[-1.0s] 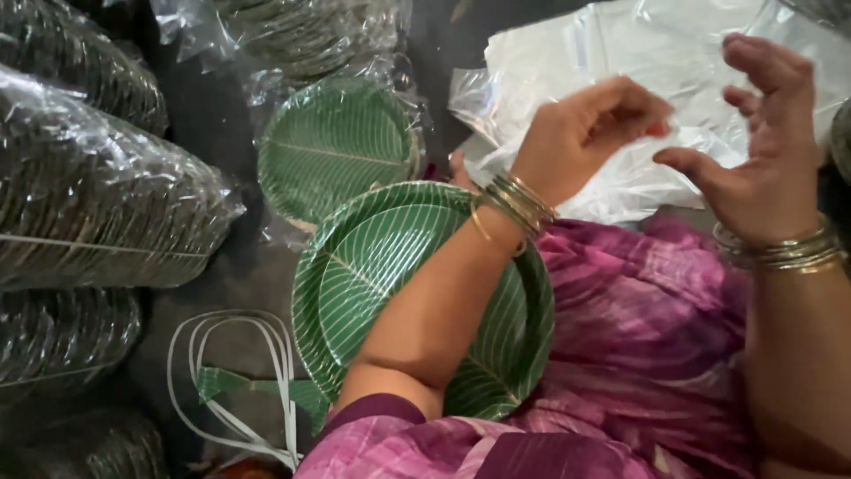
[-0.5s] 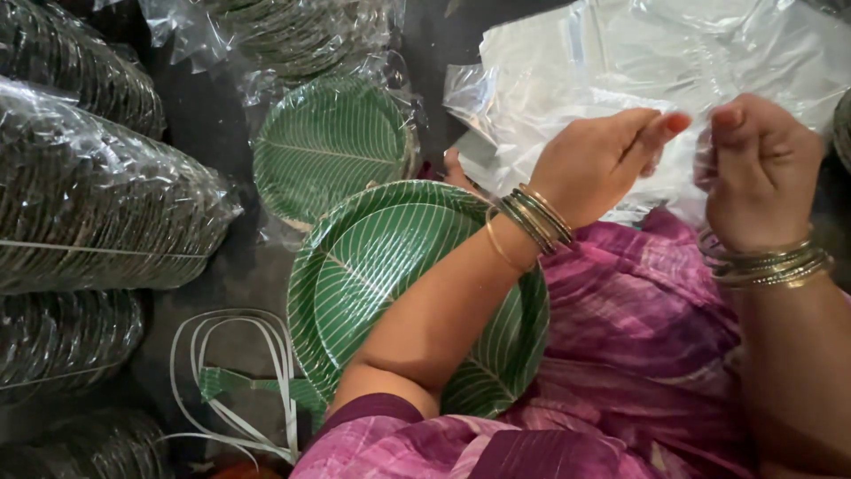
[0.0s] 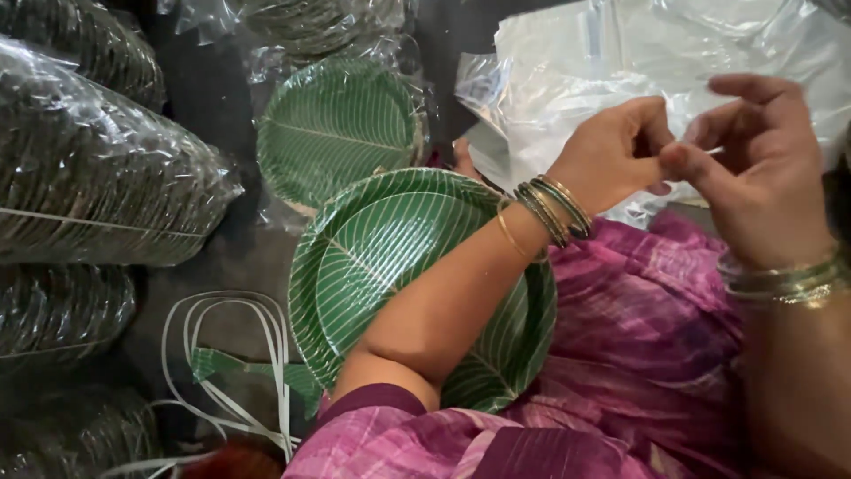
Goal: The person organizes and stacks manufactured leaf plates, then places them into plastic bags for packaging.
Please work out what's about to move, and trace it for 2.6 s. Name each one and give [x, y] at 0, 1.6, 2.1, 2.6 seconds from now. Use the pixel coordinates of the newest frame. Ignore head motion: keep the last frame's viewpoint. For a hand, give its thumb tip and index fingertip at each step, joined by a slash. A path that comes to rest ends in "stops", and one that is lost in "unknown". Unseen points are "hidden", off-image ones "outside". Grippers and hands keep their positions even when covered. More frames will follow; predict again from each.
clear plastic bag: [678, 166] [621, 84] [435, 112] [432, 239]
stack of green leaf plates: [422, 290] [422, 290] [422, 290] [429, 334]
left hand: [683, 160]/[660, 152] [441, 18]/outside [313, 143]/[357, 109] [314, 290]/[329, 254]

